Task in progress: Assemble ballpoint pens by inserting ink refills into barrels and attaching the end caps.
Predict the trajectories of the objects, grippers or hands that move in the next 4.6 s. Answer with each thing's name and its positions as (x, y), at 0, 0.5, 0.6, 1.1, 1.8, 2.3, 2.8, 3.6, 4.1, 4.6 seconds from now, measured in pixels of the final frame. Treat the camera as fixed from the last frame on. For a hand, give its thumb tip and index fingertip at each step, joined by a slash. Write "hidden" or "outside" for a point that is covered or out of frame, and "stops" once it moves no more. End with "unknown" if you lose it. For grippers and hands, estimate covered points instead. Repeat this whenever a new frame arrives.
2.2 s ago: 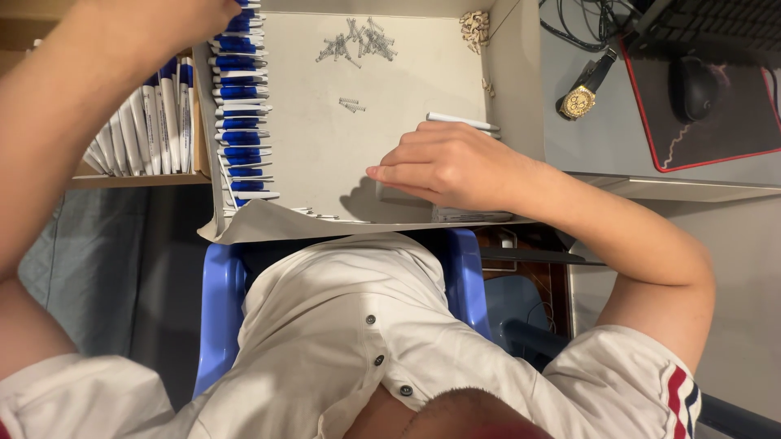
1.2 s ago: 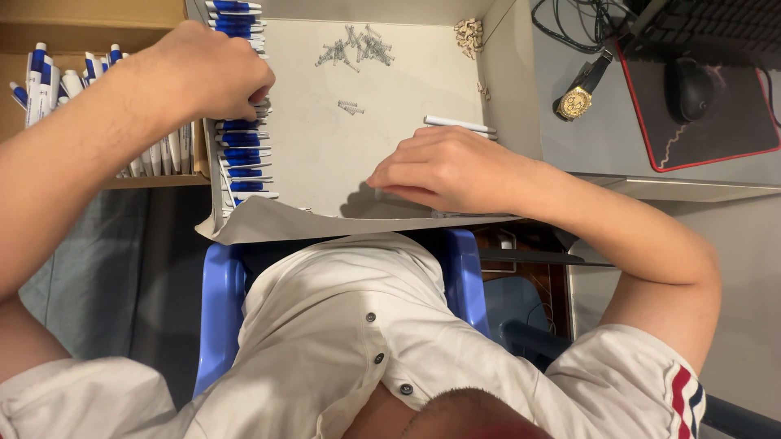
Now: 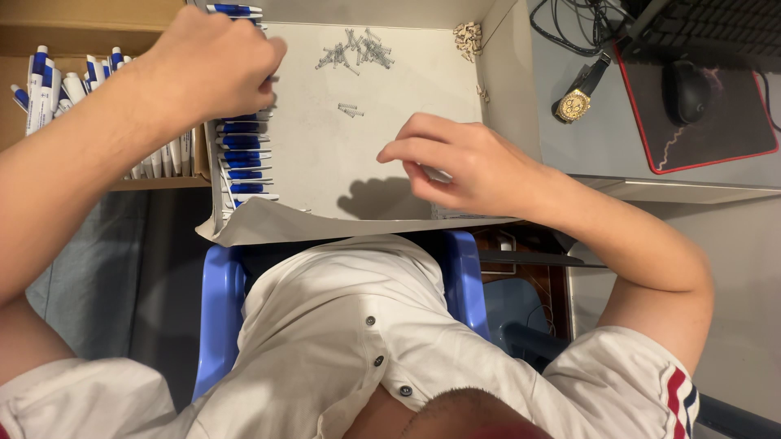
blue pen cap with white clip: hidden (345, 126) (348, 141) (374, 166) (377, 166) (379, 174) (363, 180) (335, 191) stops
white pen barrel: (437, 174) (432, 172) (430, 172) (424, 169) (419, 170) (419, 173) (422, 176) (413, 186) (411, 182) (417, 181)
left hand: (255, 83)/(246, 71) (349, 127)/(344, 117) (359, 145)/(357, 133) (376, 174)/(379, 159) (379, 177)/(380, 162) (383, 188)/(383, 174) (387, 192)/(389, 178) (345, 203)/(349, 175) (322, 190)/(354, 155) (349, 198)/(345, 177)
right hand: (412, 162)/(384, 159) (411, 144)/(383, 135) (407, 148)/(383, 137) (395, 168)/(393, 157) (391, 172)/(393, 158) (390, 183)/(397, 157) (391, 185)/(401, 151) (461, 183)/(455, 177) (458, 176)/(450, 169) (470, 173)/(455, 178)

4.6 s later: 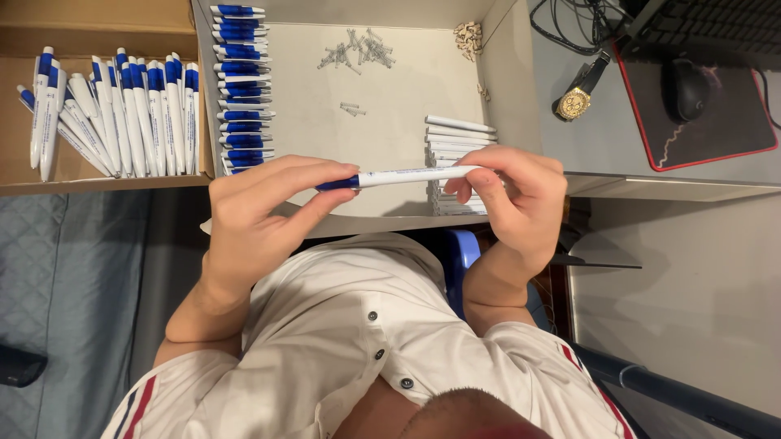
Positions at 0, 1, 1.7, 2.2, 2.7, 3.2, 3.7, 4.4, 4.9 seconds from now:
left hand: (353, 191)/(349, 170) (346, 175)/(347, 164) (353, 183)/(356, 168) (358, 186)/(359, 168) (361, 188)/(360, 170) (363, 187)/(362, 168) (355, 184)/(354, 159) (344, 173)/(345, 158) (347, 173)/(345, 161)
right hand: (474, 165)/(459, 172) (454, 184)/(455, 142) (455, 165)/(450, 164) (462, 160)/(455, 183) (472, 162)/(475, 213) (471, 161)/(465, 193) (458, 158)/(456, 153) (457, 157)/(458, 154) (454, 157)/(452, 153)

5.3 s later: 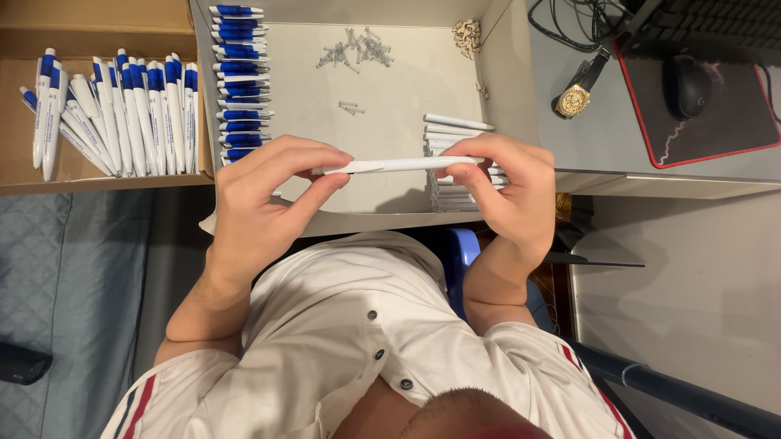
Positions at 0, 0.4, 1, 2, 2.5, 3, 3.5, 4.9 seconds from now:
blue pen cap with white clip: (337, 168) (346, 169) (336, 171) (342, 169) (345, 176) (342, 174) (336, 171) outside
white pen barrel: (416, 163) (416, 166) (416, 171) (420, 164) (417, 168) (414, 166) (415, 167) (52, 144)
left hand: (345, 170)/(345, 164) (349, 174)/(347, 175) (347, 172)/(337, 163) (354, 176)/(345, 145) (344, 171)/(344, 153) (344, 170)/(341, 153) (348, 171)/(339, 155) outside/(36, 71)
right hand: (451, 157)/(447, 159) (457, 156)/(452, 179) (463, 158)/(462, 200) (461, 152)/(456, 176) (448, 159)/(446, 156) (447, 161)/(444, 154) (456, 154)/(444, 156) (459, 164)/(451, 158)

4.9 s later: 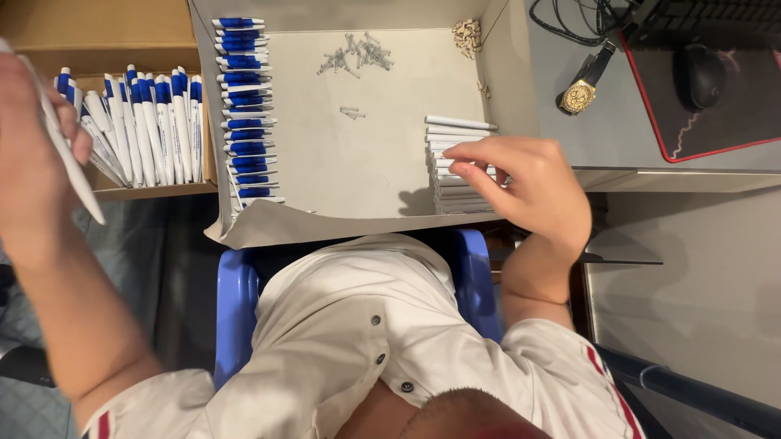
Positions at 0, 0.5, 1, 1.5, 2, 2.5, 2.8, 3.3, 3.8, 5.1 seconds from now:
left hand: (12, 61)/(53, 91) (13, 34)/(66, 69) (57, 35)/(81, 43) (135, 93)/(131, 51) (173, 92)/(146, 73) (189, 40)/(166, 43) (292, 98)/(275, 93) (328, 210)/(324, 198) (326, 220)/(325, 216) (342, 211)/(342, 208)
right hand: (459, 166)/(451, 160) (452, 150)/(456, 153) (451, 154)/(451, 160) (450, 156)/(451, 162) (450, 156)/(452, 163) (453, 156)/(444, 161) (462, 159)/(451, 167) (452, 169)/(454, 175) (451, 166)/(451, 175) (442, 160)/(441, 166)

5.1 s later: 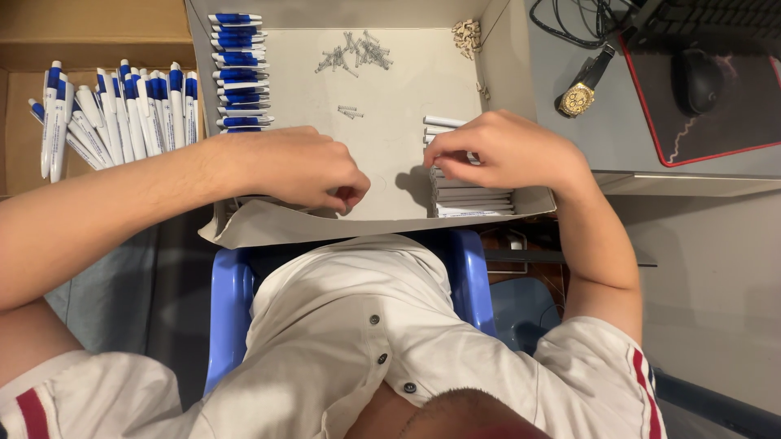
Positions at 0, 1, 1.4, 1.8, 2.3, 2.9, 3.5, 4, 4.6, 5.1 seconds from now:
small bunch of metal springs: (350, 112) (350, 112) (350, 112) (350, 112) (356, 114) (354, 111) (353, 81) hidden hidden hidden
left hand: (338, 211)/(339, 209) (402, 146)/(400, 134) (371, 91)/(364, 91) (337, 112)/(333, 107) (335, 109)/(335, 107) (327, 103)/(331, 104) (322, 70)/(330, 65) (336, 73)/(345, 69) (313, 88)/(321, 98) (317, 87)/(320, 92)
right hand: (441, 161)/(439, 167) (436, 177)/(444, 176) (436, 168)/(460, 177) (434, 168)/(471, 174) (433, 169)/(466, 175) (434, 170)/(467, 176) (434, 169)/(470, 175) (434, 168)/(473, 173) (435, 169)/(471, 174) (434, 170)/(467, 176)

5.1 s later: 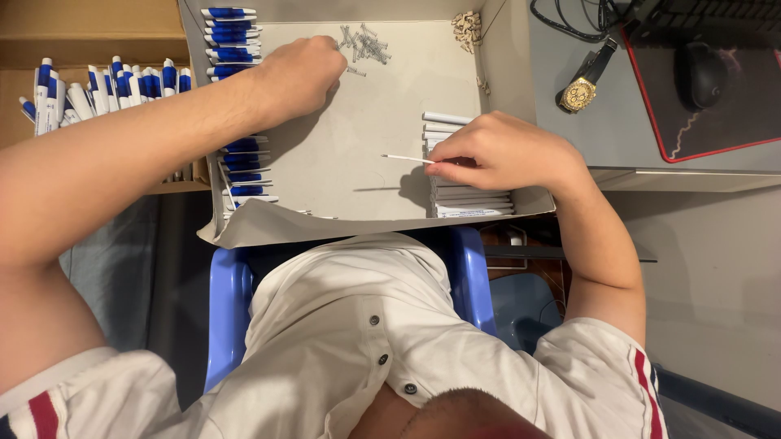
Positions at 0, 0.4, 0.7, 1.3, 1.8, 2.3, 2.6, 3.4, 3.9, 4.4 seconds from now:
thin white ink refill: (411, 159) (412, 159) (415, 154) (416, 132) (407, 161) (408, 172) (414, 185) (383, 172) (364, 166) (336, 165)
small metal spring: hidden hidden hidden hidden (386, 156) hidden hidden (387, 171) (371, 166) (356, 160)
left hand: (314, 83)/(317, 88) (321, 50)/(334, 52) (338, 23)/(343, 32) (379, 123)/(372, 115) (345, 136)/(358, 149) (336, 145)/(374, 164) (382, 176)/(390, 182) (387, 182)/(373, 172) (360, 163)/(341, 160) (351, 162)/(337, 153)
right hand: (432, 167)/(467, 173) (433, 168)/(464, 175) (432, 165)/(464, 174) (451, 152)/(420, 144) (447, 171)/(412, 164) (444, 177)/(416, 165) (429, 183)/(425, 181) (429, 124)/(432, 116) (447, 120)/(447, 114) (449, 114)/(450, 113)

